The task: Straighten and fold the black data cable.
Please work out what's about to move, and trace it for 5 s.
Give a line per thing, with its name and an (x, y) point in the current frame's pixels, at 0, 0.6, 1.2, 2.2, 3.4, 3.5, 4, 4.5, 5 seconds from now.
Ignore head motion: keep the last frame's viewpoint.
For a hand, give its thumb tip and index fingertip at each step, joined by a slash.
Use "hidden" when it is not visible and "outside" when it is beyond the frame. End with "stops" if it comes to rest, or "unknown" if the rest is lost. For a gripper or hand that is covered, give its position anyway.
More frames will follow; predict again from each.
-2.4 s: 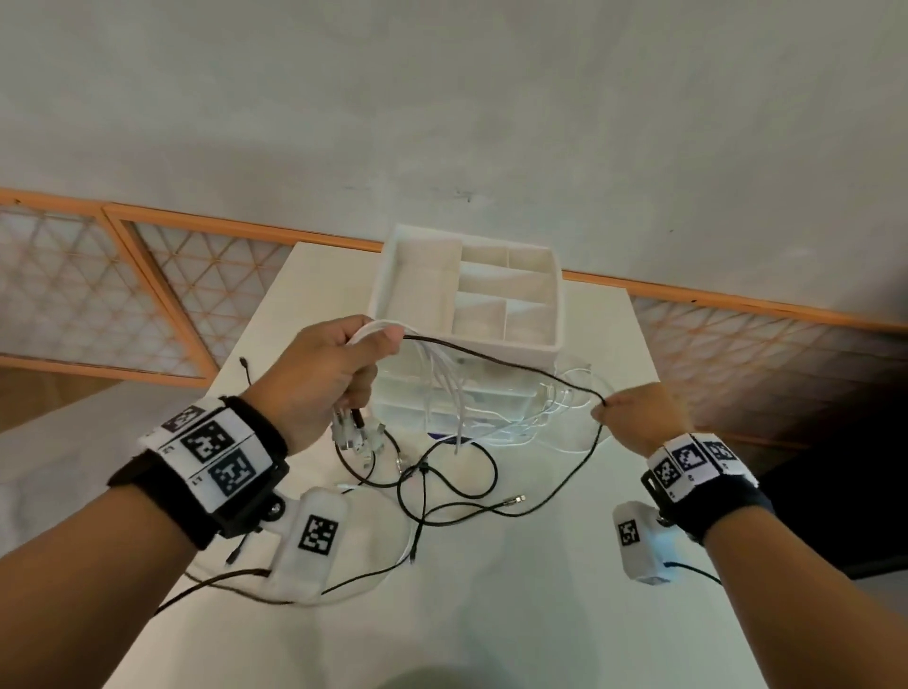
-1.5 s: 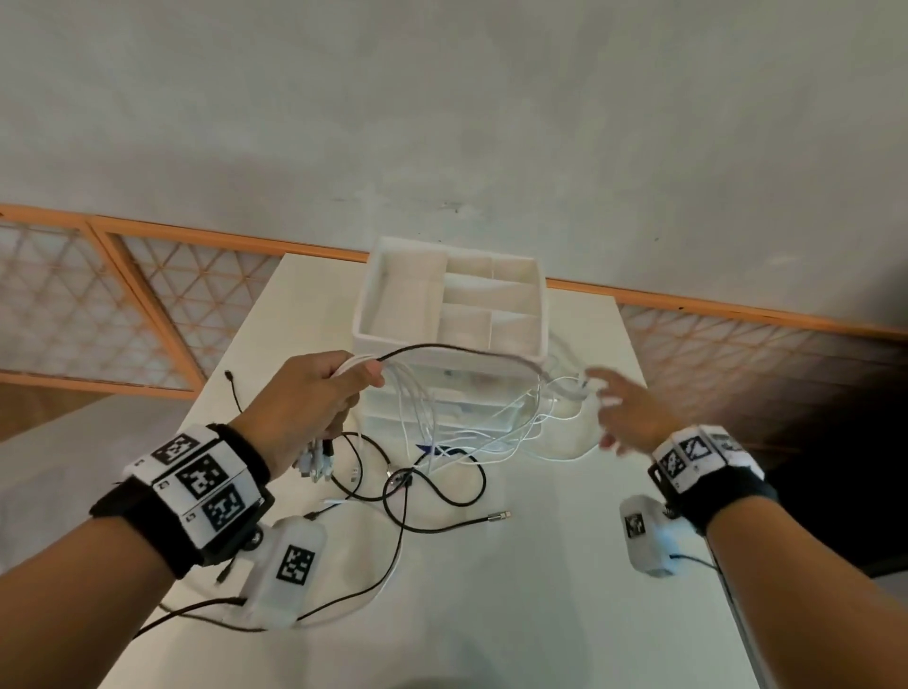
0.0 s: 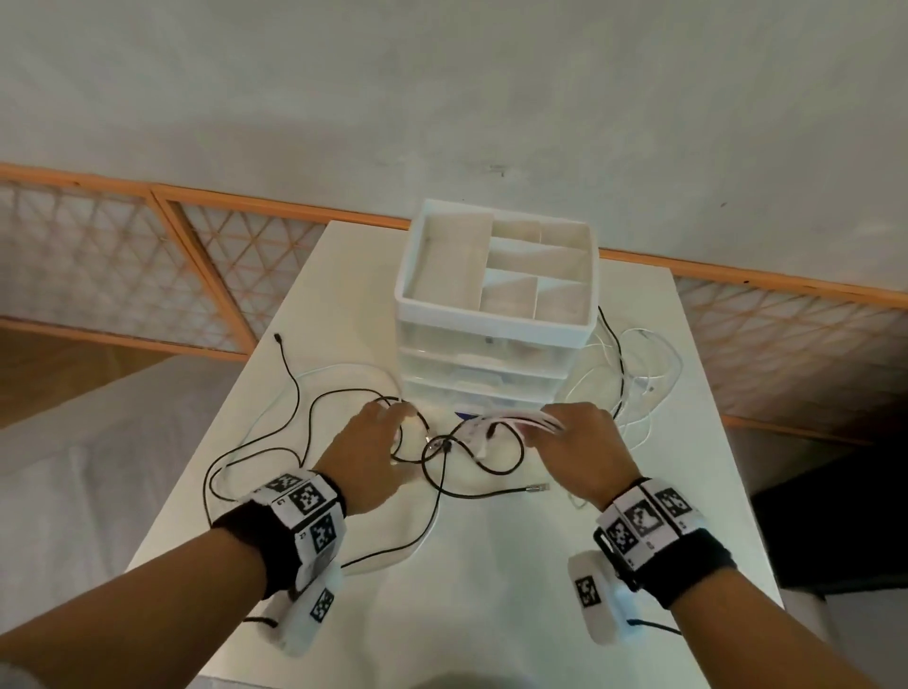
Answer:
bundle of black and white data cables: (546, 420) (547, 405) (518, 359) (541, 327) (531, 363) (546, 351) (547, 296) (620, 251) (507, 268)
thick black data cable: (461, 455) (453, 438) (465, 377) (533, 444) (534, 451) (522, 432) (568, 401) (538, 392) (501, 381)
left hand: (419, 466)/(415, 421) (420, 468)/(417, 449) (473, 399)/(457, 399) (469, 365)/(456, 394) (543, 316)/(543, 334) (549, 317)/(514, 373) (501, 225)/(486, 287) (573, 190)/(570, 239) (458, 206)/(447, 256)
right hand: (519, 421)/(537, 453) (525, 404)/(530, 436) (500, 363)/(502, 373) (531, 326)/(530, 372) (509, 381)/(497, 385) (528, 358)/(522, 353) (607, 440)/(632, 440) (498, 397)/(506, 410) (488, 425)/(518, 450)

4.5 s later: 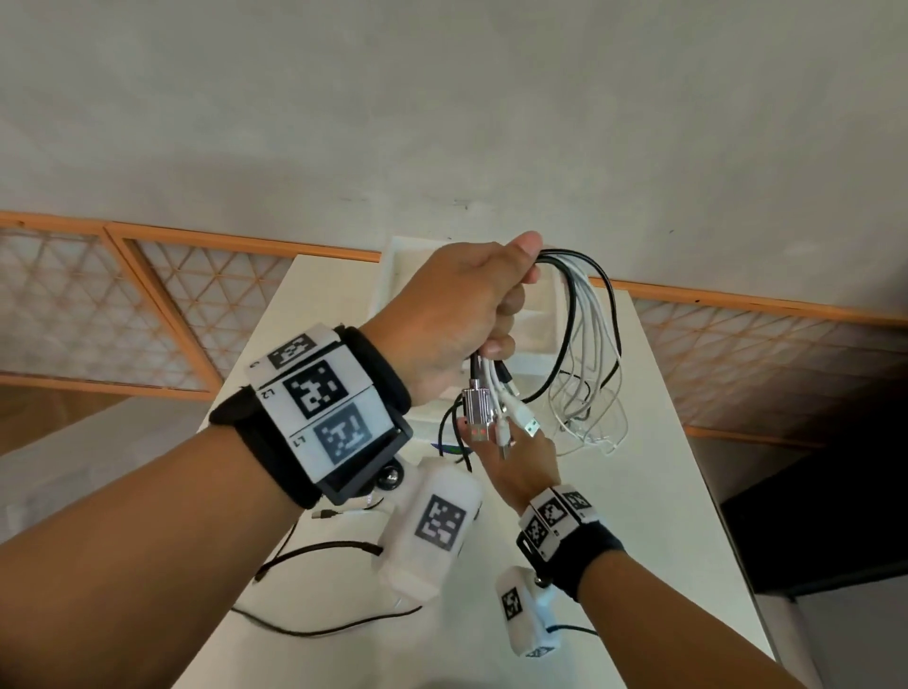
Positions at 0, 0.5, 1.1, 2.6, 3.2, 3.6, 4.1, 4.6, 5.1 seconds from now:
bundle of black and white data cables: (579, 291) (476, 304) (480, 418) (477, 457) (419, 417) (429, 393) (411, 397) (417, 395) (440, 410)
thick black data cable: (510, 430) (476, 424) (516, 398) (567, 473) hidden hidden hidden hidden hidden
thin black data cable: (319, 632) (319, 632) (319, 632) (319, 632) (403, 579) (367, 570) (485, 332) (528, 275) hidden
left hand: (532, 237)/(533, 281) (426, 249)/(417, 296) (375, 363)/(364, 396) (384, 472)/(366, 495) (366, 423)/(365, 443) (416, 404)/(397, 429) (366, 359)/(340, 383) (354, 342)/(335, 376) (409, 373)/(403, 410)
right hand: (473, 428)/(481, 439) (465, 457)/(495, 481) (665, 392)/(643, 387) (443, 541)/(475, 551) (444, 489)/(435, 492) (395, 455)/(411, 455) (580, 356)/(577, 394) (663, 290)/(648, 303) (437, 433)/(448, 359)

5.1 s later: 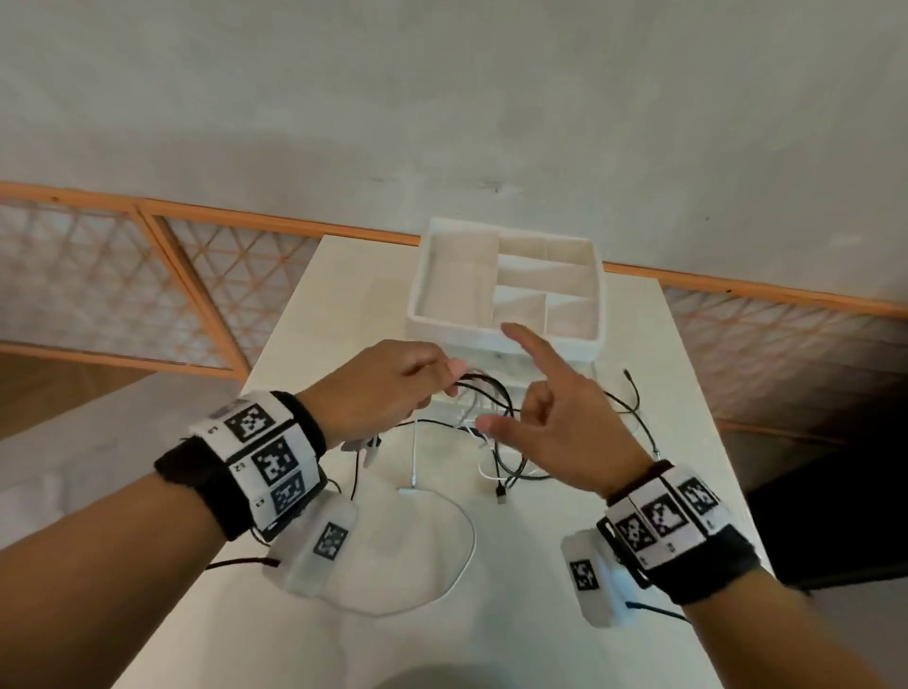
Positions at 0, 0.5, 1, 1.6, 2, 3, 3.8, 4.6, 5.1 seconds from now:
bundle of black and white data cables: (490, 393) (479, 435) (484, 413) (472, 379) (473, 353) (481, 397) (453, 395) (465, 335) (480, 401)
thin black data cable: (390, 429) (390, 429) (435, 428) (444, 411) (489, 478) hidden hidden hidden hidden
white data cable: (454, 582) (454, 582) (454, 582) (454, 582) (454, 582) (454, 582) (454, 582) (599, 557) (662, 263)
left hand: (460, 355)/(452, 393) (382, 427)/(383, 456) (394, 402)/(390, 426) (459, 379)/(451, 388) (414, 357)/(400, 354) (399, 363)/(396, 370) (373, 365)/(364, 373) (413, 313)/(382, 320) (423, 349)/(415, 368)
right hand: (485, 416)/(496, 343) (512, 459)/(539, 429) (488, 495)/(494, 504) (442, 421)/(448, 398) (523, 447)/(535, 477) (633, 431)/(640, 373) (507, 382)/(499, 400) (610, 437)/(627, 463) (769, 131)/(747, 159)

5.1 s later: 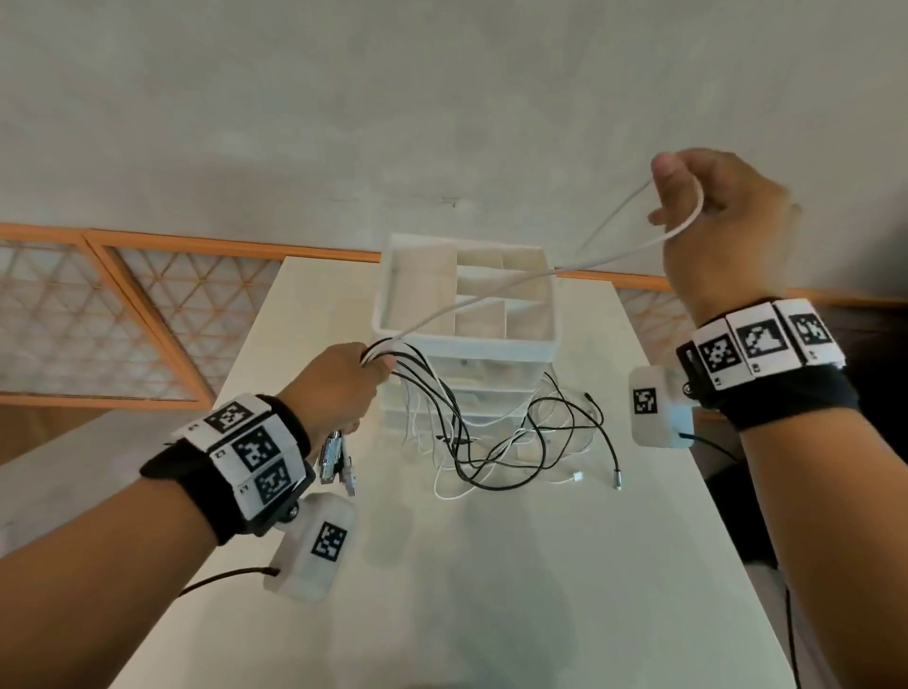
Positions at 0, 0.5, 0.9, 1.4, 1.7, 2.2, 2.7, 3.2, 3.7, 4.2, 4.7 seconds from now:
bundle of black and white data cables: (447, 405) (456, 391) (480, 399) (482, 386) (489, 385) (481, 395) (476, 395) (477, 394) (464, 400) (460, 403) (459, 390)
left hand: (389, 359)/(382, 378) (422, 376)/(418, 385) (451, 400)/(457, 423) (459, 421)/(459, 412) (459, 422)/(460, 398) (448, 305)/(474, 372) (425, 303)/(475, 363) (465, 342)/(466, 358) (441, 335)/(425, 378) (441, 349)/(444, 394) (409, 353)/(398, 366)
right hand: (675, 144)/(663, 169) (539, 439)/(528, 390) (478, 418)/(472, 402) (491, 403)/(476, 381) (474, 388)/(462, 383) (465, 405)/(441, 394) (459, 395)/(447, 350) (449, 383)/(431, 353) (445, 402)/(426, 388) (424, 413)/(426, 390) (457, 418)/(473, 411)

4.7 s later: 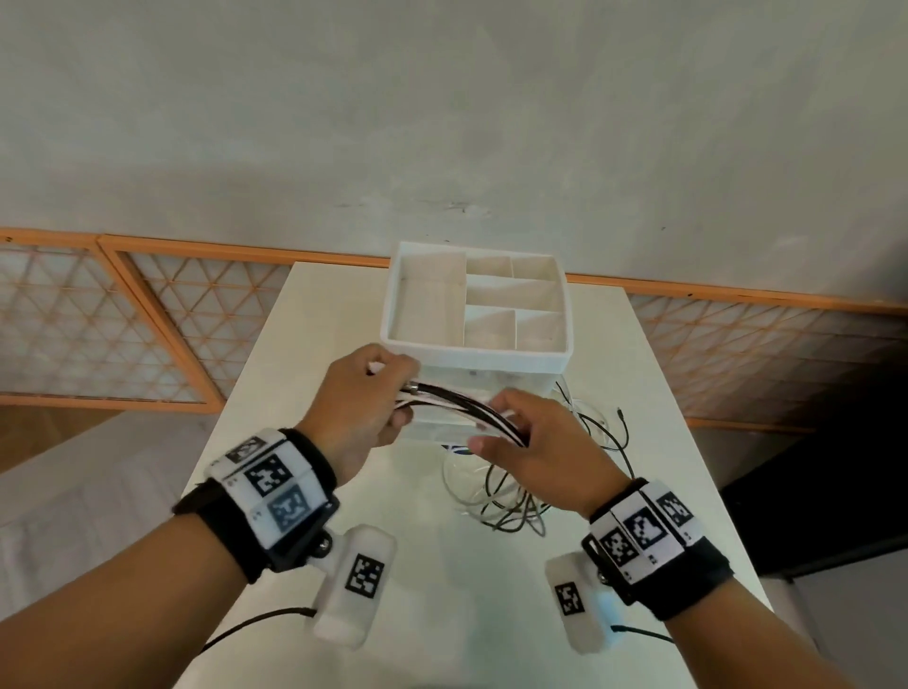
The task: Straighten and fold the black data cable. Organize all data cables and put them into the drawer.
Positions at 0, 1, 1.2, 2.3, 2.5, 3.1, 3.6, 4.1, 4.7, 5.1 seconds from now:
bundle of black and white data cables: (468, 405) (461, 322) (485, 322) (470, 331) (467, 309) (453, 313) (467, 309) (492, 335) (503, 330) (578, 312)
left hand: (417, 367)/(406, 380) (372, 249)/(358, 283) (407, 235)/(381, 278) (402, 240)/(317, 301) (365, 199)/(343, 274) (338, 217)/(295, 266) (428, 256)/(399, 303) (361, 370)/(392, 400) (420, 300)/(443, 331) (580, 291)/(552, 367)
right hand: (465, 434)/(483, 426) (549, 461)/(582, 469) (568, 450)/(589, 482) (544, 408)/(535, 409) (558, 420)/(566, 429) (583, 438)/(593, 411) (471, 358)/(477, 350) (607, 309)/(593, 292) (526, 313)/(553, 311) (561, 302)/(600, 298)

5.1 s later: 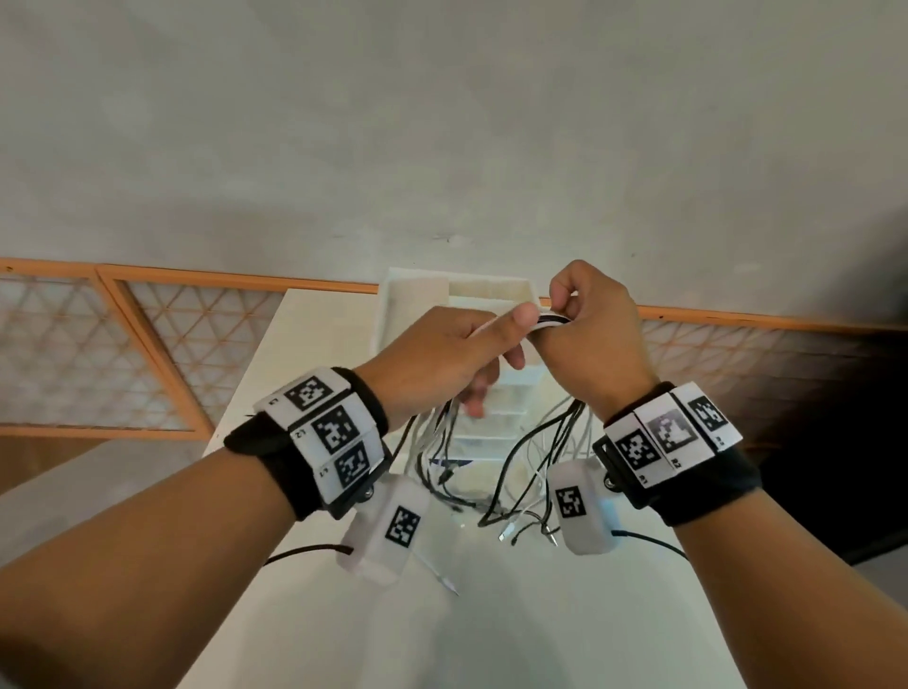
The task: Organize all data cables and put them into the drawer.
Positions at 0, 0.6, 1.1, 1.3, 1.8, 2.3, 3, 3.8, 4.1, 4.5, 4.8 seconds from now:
bundle of black and white data cables: (539, 321) (453, 332) (451, 328) (442, 317) (443, 325) (427, 348) (453, 367) (457, 347) (472, 333) (467, 315) (472, 321)
left hand: (535, 301)/(518, 368) (390, 278)/(373, 331) (396, 279)/(378, 332) (393, 264)/(390, 319) (419, 276)/(403, 328) (381, 304)/(369, 358) (452, 333)/(405, 382) (437, 300)/(392, 352) (448, 271)/(399, 331) (431, 253)/(386, 320) (436, 260)/(389, 317)
right hand: (527, 315)/(558, 311) (544, 396)/(579, 423) (589, 398)/(576, 402) (574, 503)/(559, 467) (471, 416)/(474, 431) (625, 381)/(607, 372) (477, 348)/(484, 362) (542, 387)/(551, 345) (486, 475)/(473, 471) (571, 449)/(581, 469) (583, 441)/(606, 447)

